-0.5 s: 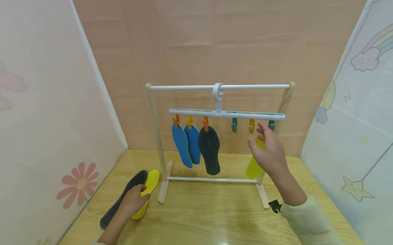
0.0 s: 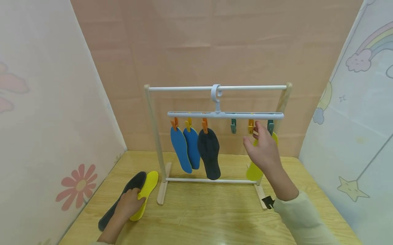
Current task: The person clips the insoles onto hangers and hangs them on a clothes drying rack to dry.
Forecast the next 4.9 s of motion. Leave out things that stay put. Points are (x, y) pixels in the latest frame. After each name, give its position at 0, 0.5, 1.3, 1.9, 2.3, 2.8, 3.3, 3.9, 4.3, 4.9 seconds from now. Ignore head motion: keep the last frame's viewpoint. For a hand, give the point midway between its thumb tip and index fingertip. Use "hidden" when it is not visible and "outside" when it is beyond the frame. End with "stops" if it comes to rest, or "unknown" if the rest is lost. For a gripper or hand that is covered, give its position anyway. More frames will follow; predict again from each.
yellow insole: (146, 193) (147, 194) (147, 196) (146, 197) (144, 198) (143, 202) (143, 201) (143, 201) (147, 199) (157, 197)
left hand: (143, 199) (144, 204) (144, 206) (144, 203) (143, 203) (140, 203) (141, 201) (142, 202) (147, 200) (158, 196)
right hand: (255, 129) (251, 127) (250, 124) stops

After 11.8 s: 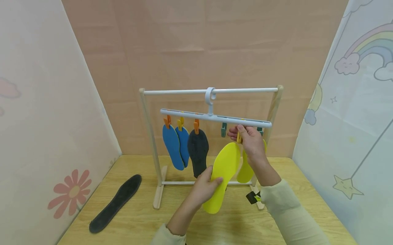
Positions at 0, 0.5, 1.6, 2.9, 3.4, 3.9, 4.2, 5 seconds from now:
yellow insole: (222, 176) (223, 174) (230, 170) (244, 169) (237, 159) stops
left hand: (226, 177) (228, 176) (232, 171) (228, 177) (220, 179) (206, 184) (198, 186) (179, 191)
right hand: (240, 126) (240, 126) (240, 126) (243, 127) (249, 126) (251, 129) (252, 134) (231, 132)

